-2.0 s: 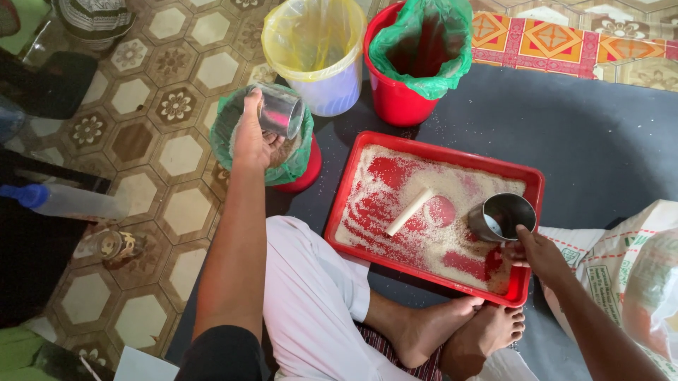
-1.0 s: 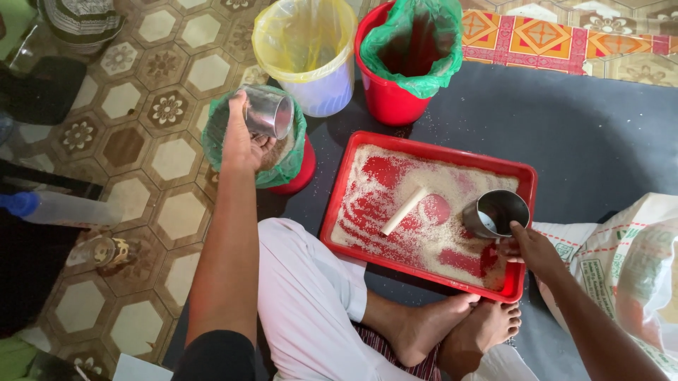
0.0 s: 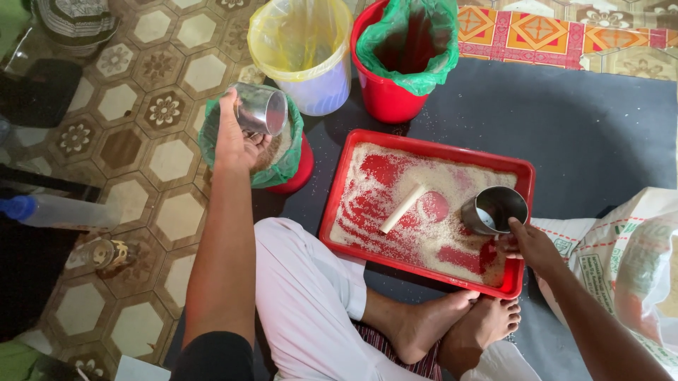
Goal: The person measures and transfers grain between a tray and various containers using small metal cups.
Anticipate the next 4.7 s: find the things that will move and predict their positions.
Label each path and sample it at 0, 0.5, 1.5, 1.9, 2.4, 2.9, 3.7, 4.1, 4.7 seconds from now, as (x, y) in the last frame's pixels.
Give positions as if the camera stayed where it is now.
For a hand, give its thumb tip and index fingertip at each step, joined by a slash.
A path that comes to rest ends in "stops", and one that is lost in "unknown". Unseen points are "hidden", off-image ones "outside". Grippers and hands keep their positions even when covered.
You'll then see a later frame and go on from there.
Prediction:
left hand: (229, 92)/(251, 102) (229, 91)/(251, 102) (219, 89)/(247, 99) (210, 88)/(240, 100) (210, 88)/(239, 98) (217, 93)/(244, 104) (219, 97)/(242, 107) (213, 96)/(238, 107) (213, 93)/(240, 103)

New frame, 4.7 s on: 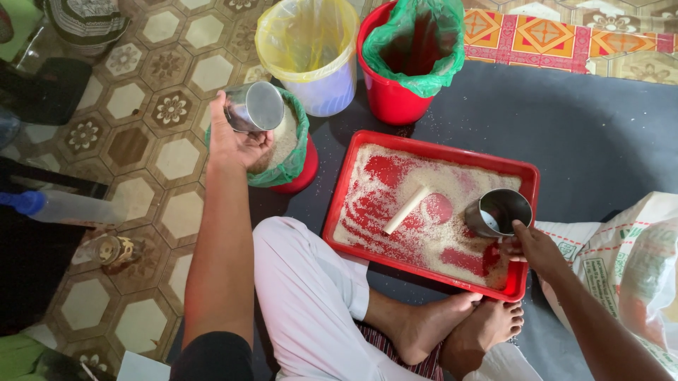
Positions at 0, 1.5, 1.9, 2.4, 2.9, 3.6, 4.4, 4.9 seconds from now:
small steel cup: (255, 107) (266, 109) (404, 181) (443, 219) (441, 211) stops
red bucket of rice with green liner: (265, 145) (265, 145) (265, 145) (265, 145) (265, 134) (256, 134) (259, 133) (286, 77)
left hand: (220, 93)/(246, 103) (232, 102)/(268, 115) (405, 178)/(386, 165) (447, 228)/(430, 186) (295, 168)/(286, 160) (219, 147)/(207, 142) (225, 158)/(225, 154) (236, 147)/(228, 116)
right hand: (518, 222)/(509, 238) (520, 222)/(511, 239) (518, 221)/(519, 234) (525, 220)/(515, 236) (520, 221)/(511, 236) (542, 192)/(546, 204) (297, 143)/(306, 149) (353, 103)/(361, 100)

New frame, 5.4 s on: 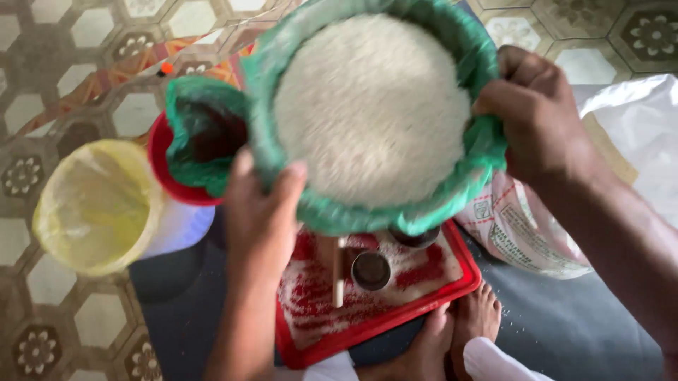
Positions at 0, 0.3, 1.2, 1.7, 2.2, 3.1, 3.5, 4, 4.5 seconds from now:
small steel cup: (371, 270) (371, 270) (371, 270) (371, 270) (371, 270) (371, 270) (371, 270) (380, 241) (405, 243)
large steel mug: (415, 236) (415, 236) (415, 236) (415, 236) (415, 236) (392, 206) (404, 198) (404, 189) (406, 175)
red bucket of rice with green liner: (373, 114) (434, 64) (482, 45) stops
white bucket with yellow liner: (114, 207) (114, 207) (114, 207) (114, 207) (118, 207) (176, 289) (186, 278) (203, 283) (203, 283)
left hand: (295, 173)/(292, 159) (384, 104)/(377, 105) (202, 186)/(190, 193) (215, 178)/(227, 185) (175, 217)/(143, 209) (222, 338)/(202, 327) (258, 280)/(232, 269) (395, 250)/(358, 227) (426, 255)/(380, 229)
right hand: (486, 103)/(495, 105) (509, 56)/(519, 57) unknown

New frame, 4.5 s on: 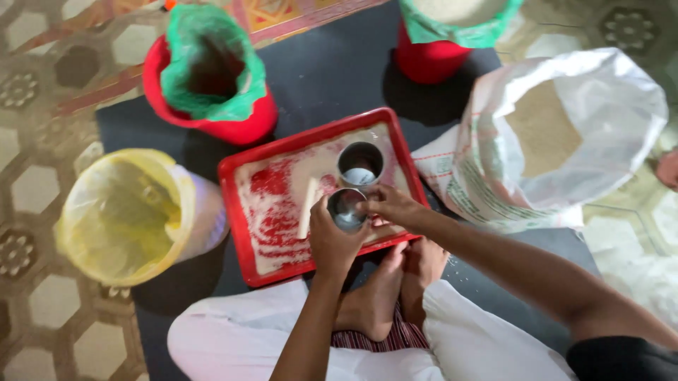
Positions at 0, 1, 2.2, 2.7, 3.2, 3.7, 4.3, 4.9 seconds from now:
small steel cup: (347, 208) (554, 117) (526, 154) (561, 147) (533, 97) (360, 150) (324, 161) (522, 103)
white leveling stick: (307, 208) (307, 208) (307, 208) (307, 208) (316, 204) (305, 209) (291, 222) (279, 228)
white woven rice sack: (551, 140) (558, 148) (542, 159) (544, 153) stops
left hand: (368, 226)/(330, 194) (516, 159)/(467, 148) (456, 176)/(475, 151) (462, 184)/(452, 149) (328, 234)/(313, 222) (315, 237)/(303, 230) (305, 243)/(293, 239) (294, 245)/(276, 236)
right hand: (358, 207)/(363, 195) (543, 122)/(573, 129) (513, 161)/(535, 151) (592, 136)/(576, 145) (576, 95)/(543, 89) (366, 173)/(391, 132) (345, 188)/(338, 158) (553, 99)/(540, 98)

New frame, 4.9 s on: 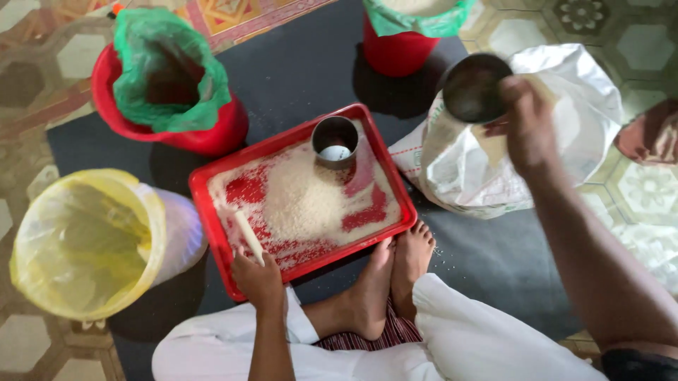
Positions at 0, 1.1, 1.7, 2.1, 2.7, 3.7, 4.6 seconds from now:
small steel cup: (478, 90) (501, 117) (501, 117) (501, 117) (501, 117) (483, 124) (480, 124)
white leveling stick: (249, 236) (261, 224) (261, 224) (261, 224) (261, 224) (261, 224) (252, 229)
white woven rice sack: (519, 132) (490, 142) (494, 145) (497, 149) (486, 149) (482, 129) (482, 129)
left hand: (267, 252)/(247, 244) (423, 129)/(438, 137) (435, 168)/(419, 156) (406, 150)/(420, 142) (449, 172)/(444, 176) (333, 228)/(328, 216) (281, 249)/(261, 238)
right hand: (506, 85)/(494, 85) (534, 83)/(542, 69) (541, 125)/(588, 114) (589, 132)/(577, 123) (464, 160)/(462, 162) (484, 130)/(515, 121) (487, 130)/(486, 136)

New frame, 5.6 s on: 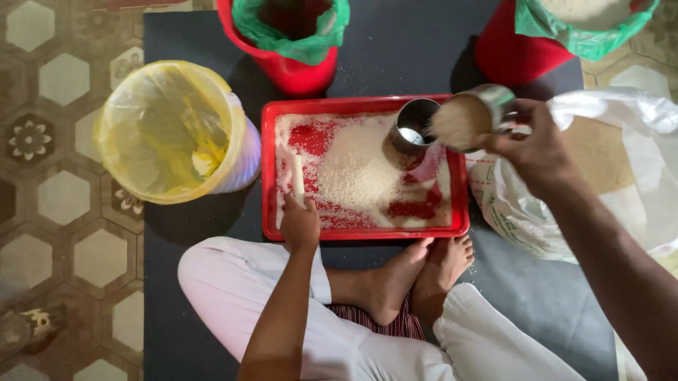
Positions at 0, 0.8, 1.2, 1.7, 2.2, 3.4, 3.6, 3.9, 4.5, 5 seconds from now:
small steel cup: (474, 116) (380, 132) (633, 104) (583, 138) (590, 145) (419, 126) (399, 138) (410, 132) (630, 153) (582, 180)
right hand: (485, 141)/(511, 107) (384, 166)/(405, 115) (597, 129)/outside (560, 165)/(597, 130) (610, 157)/(589, 156) (419, 161)/(451, 115) (406, 169)/(423, 126) (406, 162)/(440, 119) (610, 179)/(654, 144) (580, 180)/(574, 186)

